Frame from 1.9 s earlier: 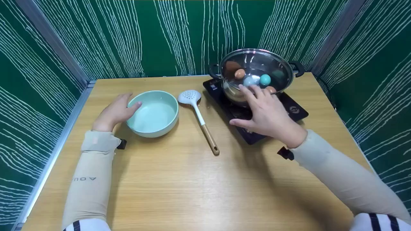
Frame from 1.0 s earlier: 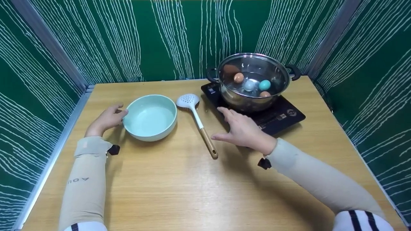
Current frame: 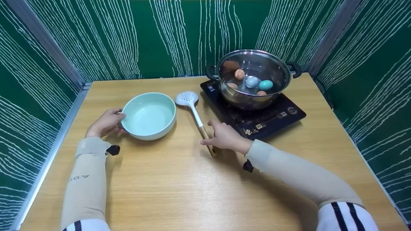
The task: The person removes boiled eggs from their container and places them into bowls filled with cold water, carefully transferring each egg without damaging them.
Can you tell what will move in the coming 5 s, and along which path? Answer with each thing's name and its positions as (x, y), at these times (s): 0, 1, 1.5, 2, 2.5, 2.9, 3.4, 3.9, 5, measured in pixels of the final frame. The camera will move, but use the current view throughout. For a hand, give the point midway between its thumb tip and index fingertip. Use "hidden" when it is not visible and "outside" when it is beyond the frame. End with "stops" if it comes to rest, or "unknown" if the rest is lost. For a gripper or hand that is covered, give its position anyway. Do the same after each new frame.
white slotted spoon with wooden handle: (196, 117) (196, 117) (196, 114) (198, 112) (203, 105) (201, 96) (201, 87) (212, 72) (253, 55)
right hand: (213, 132) (212, 142) (211, 134) (213, 129) (220, 118) (225, 111) (229, 104) (241, 92) (290, 75)

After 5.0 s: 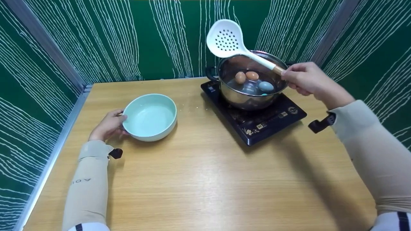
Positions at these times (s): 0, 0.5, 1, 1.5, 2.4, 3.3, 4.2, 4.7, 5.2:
white slotted spoon with wooden handle: (253, 56) (271, 62) (282, 65) (287, 68) (283, 71) (271, 77) (261, 83) (265, 77) (269, 70)
mint green bowl: (150, 117) (150, 118) (150, 118) (151, 117) (161, 117) (174, 117) stops
brown egg: (240, 78) (240, 78) (240, 78) (240, 78) (240, 78) (239, 82) (231, 80) (235, 70) (237, 60)
left hand: (136, 111) (137, 111) (137, 111) (137, 111) (147, 110) (160, 111) stops
right hand: (289, 75) (306, 72) (319, 73) (324, 76) (317, 79) (304, 80) (296, 86) (300, 82) (307, 75)

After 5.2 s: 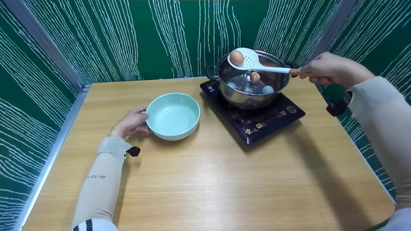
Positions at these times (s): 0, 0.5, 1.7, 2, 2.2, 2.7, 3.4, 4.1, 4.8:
white slotted spoon with wooden handle: (268, 69) (268, 73) (234, 67) (220, 77) (215, 87) (208, 107) (200, 118) (199, 112) (204, 94)
brown egg: (237, 58) (236, 64) (198, 61) (183, 72) (177, 83) (174, 107) (167, 127) stops
right hand: (306, 74) (306, 75) (278, 66) (262, 80) (258, 89) (248, 105) (237, 114) (234, 112) (240, 98)

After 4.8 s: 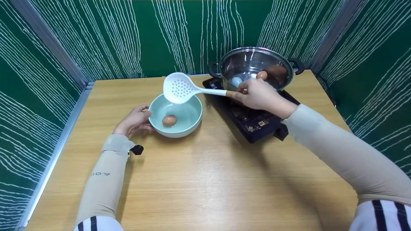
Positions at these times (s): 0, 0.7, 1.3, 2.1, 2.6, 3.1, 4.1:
white slotted spoon with wooden handle: (207, 91) (219, 72) (247, 57) (276, 60) (278, 70) (275, 75) (259, 88)
right hand: (242, 95) (260, 80) (287, 65) (314, 69) (315, 77) (310, 83) (295, 89)

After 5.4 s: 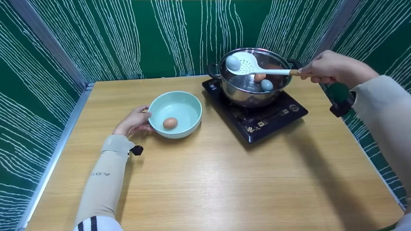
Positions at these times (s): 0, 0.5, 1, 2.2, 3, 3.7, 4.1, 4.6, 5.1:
white slotted spoon with wooden handle: (267, 72) (267, 69) (253, 62) (217, 94) (210, 110) (207, 113) (209, 104) (214, 92) (218, 81)
pale blue egg: (233, 63) (232, 60) (216, 56) (182, 94) (178, 118) (178, 128) stops
right hand: (307, 73) (307, 71) (296, 63) (259, 93) (249, 105) (244, 109) (246, 104) (252, 94) (259, 86)

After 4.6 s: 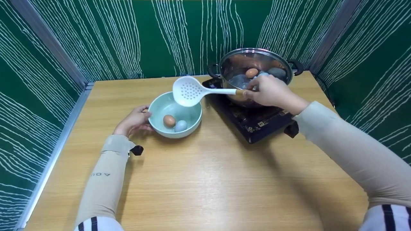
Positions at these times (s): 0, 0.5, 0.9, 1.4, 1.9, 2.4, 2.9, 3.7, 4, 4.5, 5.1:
white slotted spoon with wooden handle: (215, 91) (218, 80) (225, 72) (241, 63) (260, 59) (276, 62) (287, 64) (290, 62) (289, 63) (282, 72) (269, 78)
right hand: (253, 93) (260, 84) (266, 78) (281, 70) (299, 66) (315, 70) (325, 72) (326, 74) (326, 73) (321, 74) (309, 75)

